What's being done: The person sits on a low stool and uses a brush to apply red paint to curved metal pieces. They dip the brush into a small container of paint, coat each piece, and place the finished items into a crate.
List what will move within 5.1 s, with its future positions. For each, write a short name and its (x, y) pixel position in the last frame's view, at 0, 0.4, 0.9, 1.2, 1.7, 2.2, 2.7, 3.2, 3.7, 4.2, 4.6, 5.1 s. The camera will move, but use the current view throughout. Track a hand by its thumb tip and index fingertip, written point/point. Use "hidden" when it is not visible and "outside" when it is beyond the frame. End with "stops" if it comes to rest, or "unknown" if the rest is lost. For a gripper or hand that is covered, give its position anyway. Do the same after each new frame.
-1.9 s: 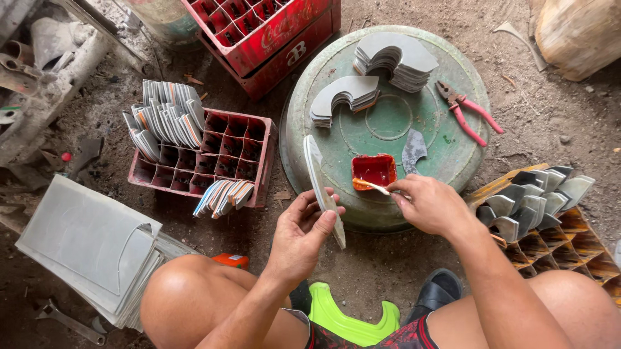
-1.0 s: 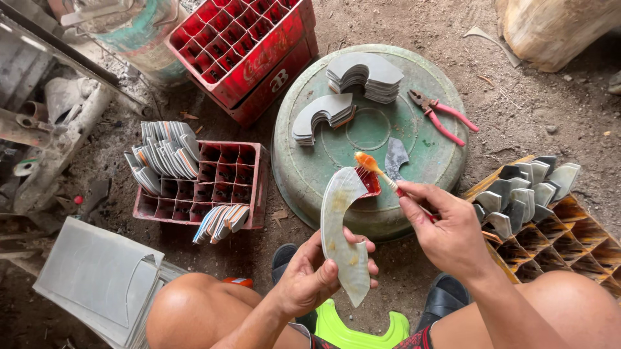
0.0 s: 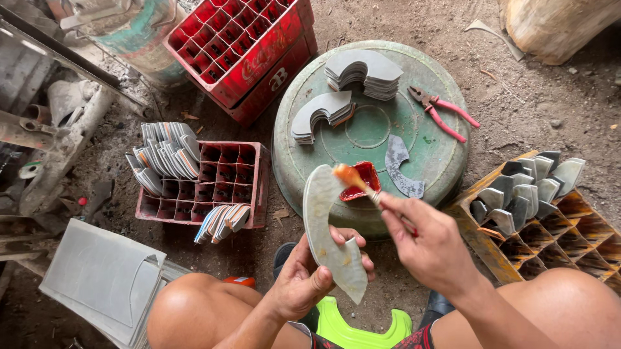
white and red toothbrush: (375, 197) (384, 186) (390, 205) (396, 204) (404, 192) (398, 205) (391, 216) (388, 220) (411, 204) (545, 248) outside outside
light grey curved metal piece: (321, 236) (320, 234) (349, 225) (347, 223) (354, 229) (359, 232) (350, 228) (344, 225) (349, 219) (442, 280) (508, 305) (522, 213)
left hand: (325, 271)/(341, 241) (326, 269)/(341, 237) (319, 249)/(325, 221) (311, 251)/(321, 221) (307, 255)/(325, 226) (308, 257)/(328, 230) (303, 254)/(321, 225) (312, 248)/(320, 221) (319, 247)/(329, 218) (425, 308)/(460, 278) (506, 321)/(517, 264) (542, 219)/(533, 191)
right hand: (385, 222)/(383, 201) (392, 211)/(391, 191) (407, 224)/(398, 209) (413, 222)/(406, 202) (422, 211)/(415, 193) (418, 220)/(409, 202) (408, 229)/(397, 212) (409, 231)/(400, 216) (427, 220)/(424, 203) (516, 299)/(485, 239) outside/(603, 283) outside

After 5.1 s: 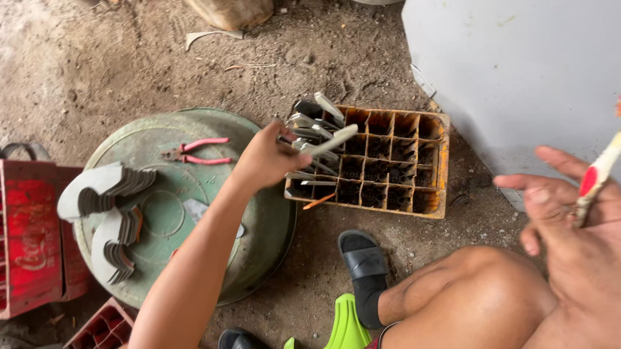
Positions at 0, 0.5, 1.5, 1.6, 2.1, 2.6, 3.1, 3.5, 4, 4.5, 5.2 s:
white and red toothbrush: (602, 167) (566, 132) (505, 143) (502, 142) (369, 156) (247, 169) (192, 249) (189, 255) (181, 279) (148, 277) (128, 296)
light grey curved metal piece: (325, 145) (342, 111) (351, 112) (353, 109) (366, 90) stops
dark mottled curved metal piece: (197, 210) (197, 210) (197, 210) (197, 210) (197, 210) (213, 221) outside outside outside outside outside
left hand: (308, 161)/(292, 142) (339, 110)/(324, 108) (347, 89)/(345, 87) (350, 85)/(346, 80) (187, 160)/(177, 159) (196, 202)/(193, 201) (152, 331)/(152, 325) outside outside outside outside
right hand: (537, 186)/(545, 156) (506, 171)/(504, 143) (463, 181)/(463, 147) (456, 180)/(456, 148) (455, 152)/(445, 125) (250, 209)/(253, 189) (198, 248)/(198, 240) (195, 254)/(194, 247) (184, 278)/(185, 267) (154, 275)/(157, 277) (144, 307)/(134, 293)

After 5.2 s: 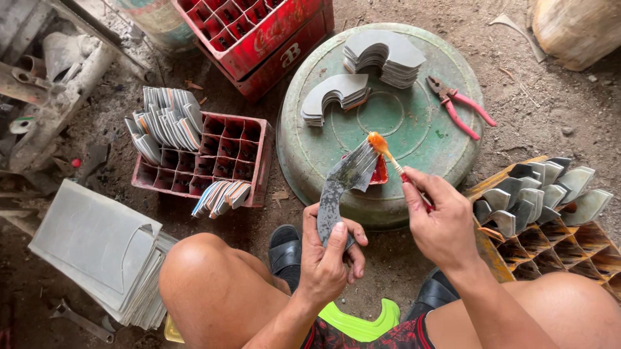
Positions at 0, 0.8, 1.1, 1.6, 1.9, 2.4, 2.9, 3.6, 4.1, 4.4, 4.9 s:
white and red toothbrush: (399, 170) (385, 177) (414, 167) (387, 210) (388, 185) (371, 208) (351, 229) (375, 194) (389, 172) (439, 169) (392, 220)
dark mottled curved metal piece: (336, 187) (333, 187) (337, 185) (332, 186) (341, 190) (337, 201) (331, 196) (318, 191) (317, 192) (351, 198) (367, 194)
left hand: (338, 223)/(337, 212) (338, 224)/(336, 211) (336, 226)/(334, 212) (333, 223)/(332, 211) (333, 231)/(340, 218) (290, 243)/(333, 224) (287, 242)/(328, 222) (289, 228)/(318, 223) (287, 227)/(315, 224) (334, 244)/(325, 217) (343, 230)/(335, 200)
right hand: (403, 190)/(405, 173) (393, 193)/(392, 175) (424, 183)/(423, 165) (408, 221)/(399, 202) (402, 204)/(399, 186) (388, 228)/(379, 208) (371, 238)/(362, 220) (389, 208)/(388, 188) (401, 194)/(401, 174) (451, 186)/(450, 167) (412, 233)/(403, 214)

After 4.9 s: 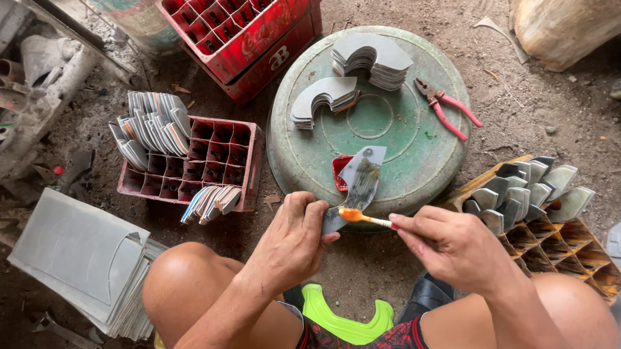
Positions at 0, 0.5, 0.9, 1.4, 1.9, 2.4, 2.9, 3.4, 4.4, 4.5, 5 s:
white and red toothbrush: (383, 222) (380, 208) (377, 206) (394, 192) (368, 192) (381, 201) (387, 181) (412, 167) (355, 207) (351, 222) (406, 178)
dark mottled curved metal piece: (357, 197) (351, 185) (351, 181) (357, 195) (353, 192) (350, 190) (350, 189) (347, 185) (335, 176) (335, 176) (340, 180)
left hand: (335, 233)/(326, 204) (332, 226)/(320, 196) (332, 225)/(318, 194) (333, 234)/(323, 201) (331, 231)/(321, 201) (329, 230)/(318, 199) (330, 236)/(314, 198) (321, 229)/(310, 195) (322, 222)/(287, 170) (322, 221)/(286, 169) (323, 226)/(289, 169)
right hand: (403, 234)/(394, 216) (399, 223)/(392, 202) (393, 223)/(386, 203) (414, 195)/(407, 176) (386, 211)/(381, 191) (399, 211)/(392, 192) (405, 202)/(399, 184) (424, 184)/(421, 164) (373, 223)/(365, 204) (370, 232)/(361, 214) (412, 202)/(415, 174)

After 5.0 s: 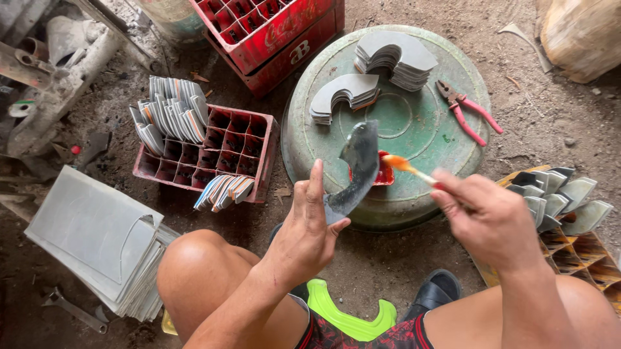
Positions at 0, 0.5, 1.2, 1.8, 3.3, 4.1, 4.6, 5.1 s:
white and red toothbrush: (428, 179) (391, 223) (416, 182) (387, 174) (422, 166) (392, 202) (420, 167) (411, 199)
dark mottled curved metal piece: (362, 177) (362, 230) (380, 211) (325, 175) (358, 216) (350, 216) (348, 211) (364, 203)
left hand: (340, 223)/(314, 163) (363, 248)/(354, 189) (372, 246)/(348, 180) (335, 216)/(333, 194) (354, 248)/(378, 221) (353, 255)/(371, 225) (356, 252)/(373, 222) (334, 223)/(345, 197)
right hand: (432, 204)/(438, 176) (382, 251)/(379, 219) (389, 232)/(405, 222) (398, 181)/(398, 173) (432, 188)/(432, 168) (403, 216)/(400, 193) (426, 190)/(428, 168) (427, 216)/(420, 202)

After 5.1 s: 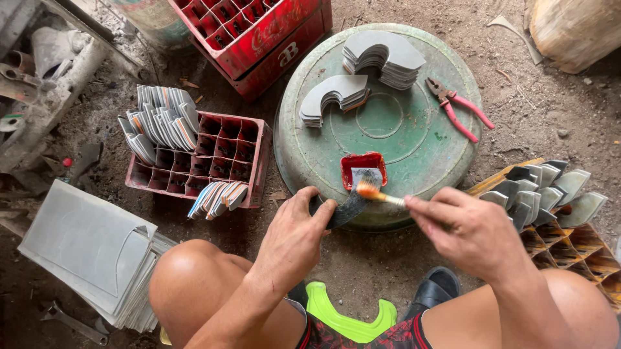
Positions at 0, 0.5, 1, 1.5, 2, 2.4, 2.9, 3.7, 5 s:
white and red toothbrush: (397, 202) (399, 210) (415, 176) (383, 219) (397, 190) (411, 174) (399, 200) (612, 239) outside
dark mottled curved metal piece: (351, 207) (356, 215) (362, 210) (357, 204) (348, 203) (350, 205) (353, 211) (511, 280) (559, 203)
left hand: (322, 228)/(332, 202) (313, 228)/(334, 203) (312, 231)/(335, 206) (321, 229)/(333, 202) (321, 229)/(328, 200) (320, 232)/(330, 205) (319, 233)/(332, 208) (465, 300)/(483, 235) (552, 218)/(551, 183)
right hand: (413, 217)/(407, 203) (419, 224)/(408, 204) (433, 195)/(427, 176) (404, 232)/(392, 213) (410, 208)/(405, 188) (425, 192)/(420, 173) (415, 212)/(407, 194) (588, 281)/(544, 225) outside

